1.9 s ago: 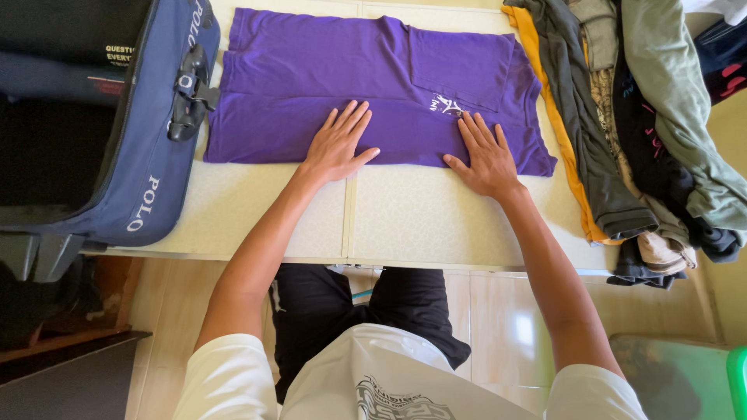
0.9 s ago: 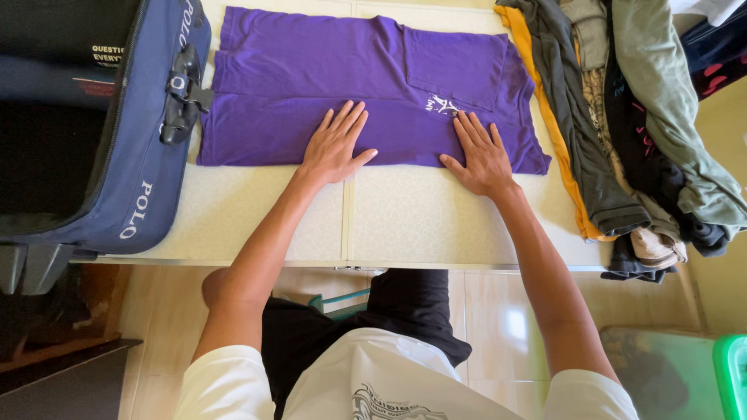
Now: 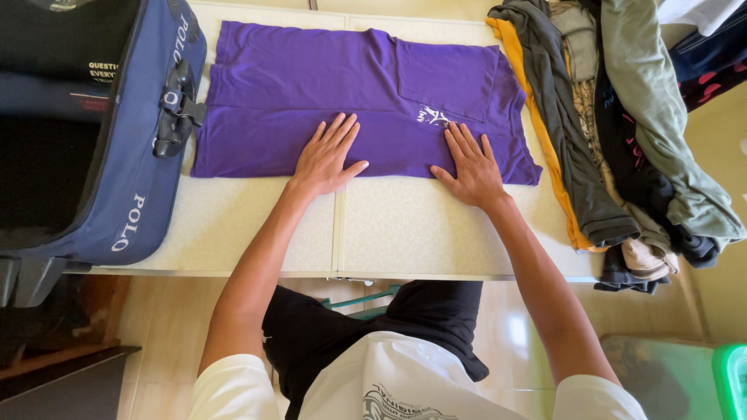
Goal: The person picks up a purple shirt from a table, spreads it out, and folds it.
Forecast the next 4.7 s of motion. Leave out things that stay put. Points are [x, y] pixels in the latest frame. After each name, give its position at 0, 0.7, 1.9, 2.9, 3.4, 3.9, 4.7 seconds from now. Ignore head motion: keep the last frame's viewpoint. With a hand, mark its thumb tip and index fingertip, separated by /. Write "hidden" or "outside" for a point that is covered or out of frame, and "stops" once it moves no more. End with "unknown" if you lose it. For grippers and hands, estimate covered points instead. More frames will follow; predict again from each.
left hand: [367, 163]/[355, 122] [362, 163]/[350, 122] [264, 155]/[243, 121] [357, 159]/[348, 124] [276, 160]/[253, 127] [277, 172]/[254, 137] [288, 130]/[273, 102]
right hand: [432, 167]/[451, 128] [373, 157]/[381, 123] [472, 158]/[490, 124] [407, 164]/[416, 130] [452, 165]/[470, 130] [470, 175]/[496, 142] [478, 146]/[492, 117]

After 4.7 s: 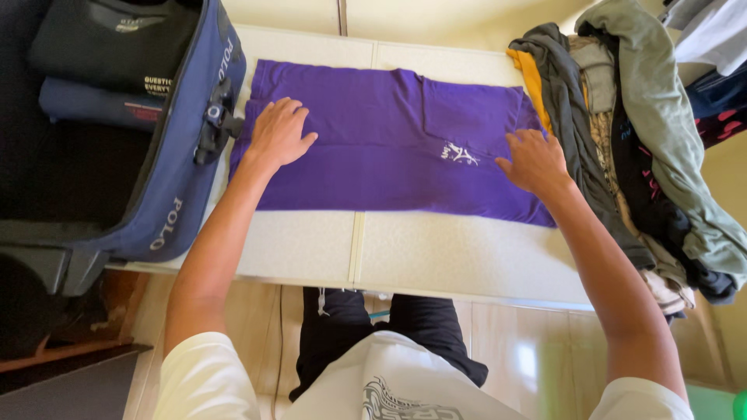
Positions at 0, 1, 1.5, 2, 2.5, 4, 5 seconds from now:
purple t-shirt: [392, 140] [386, 140] [390, 148] [386, 159] [386, 161] [391, 159] [391, 159]
left hand: [313, 138]/[301, 111] [300, 81]/[304, 71] [283, 93]/[285, 91] [260, 120]/[265, 115] [258, 138]/[262, 136] [312, 138]/[296, 108] [316, 136]/[279, 106]
right hand: [496, 163]/[512, 136] [484, 99]/[482, 93] [487, 109]/[489, 106] [489, 124]/[490, 118] [492, 125]/[495, 119] [421, 146]/[446, 112] [488, 143]/[535, 125]

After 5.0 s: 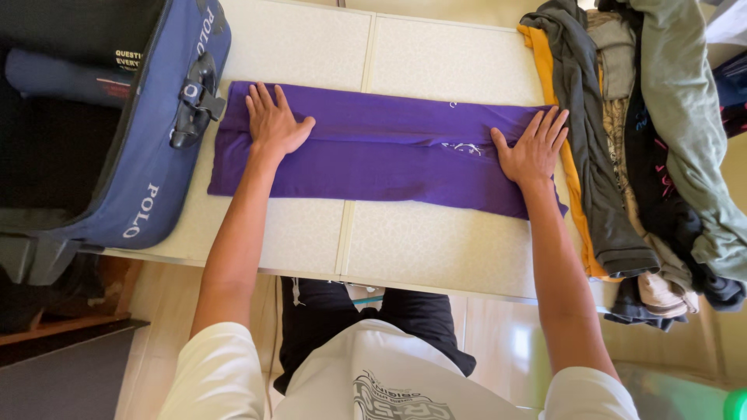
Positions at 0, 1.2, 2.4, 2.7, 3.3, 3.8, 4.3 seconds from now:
left hand: [313, 117]/[274, 83] [385, 127]/[372, 92] [314, 110]/[299, 76] [314, 113]/[288, 77] [309, 111]/[288, 78] [407, 167]/[398, 124] [377, 169]/[367, 127]
right hand: [494, 129]/[545, 111] [502, 131]/[553, 114] [408, 120]/[432, 87] [397, 131]/[418, 99] [487, 133]/[516, 108] [412, 161]/[421, 129] [456, 176]/[476, 140]

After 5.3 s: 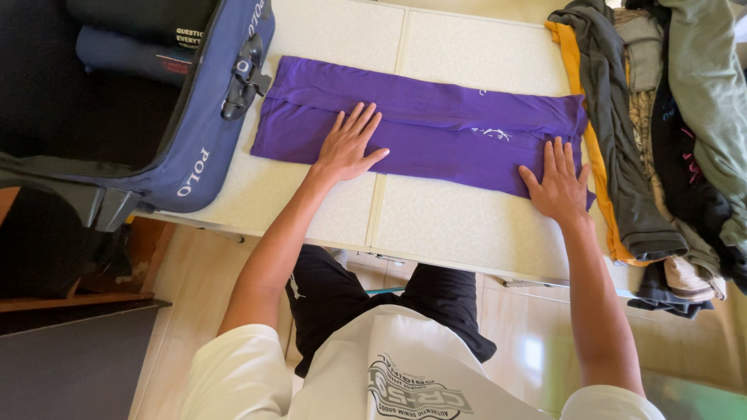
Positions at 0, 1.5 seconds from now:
left hand: [388, 151]/[378, 113] [302, 128]/[278, 105]
right hand: [522, 168]/[553, 142] [378, 110]/[374, 97]

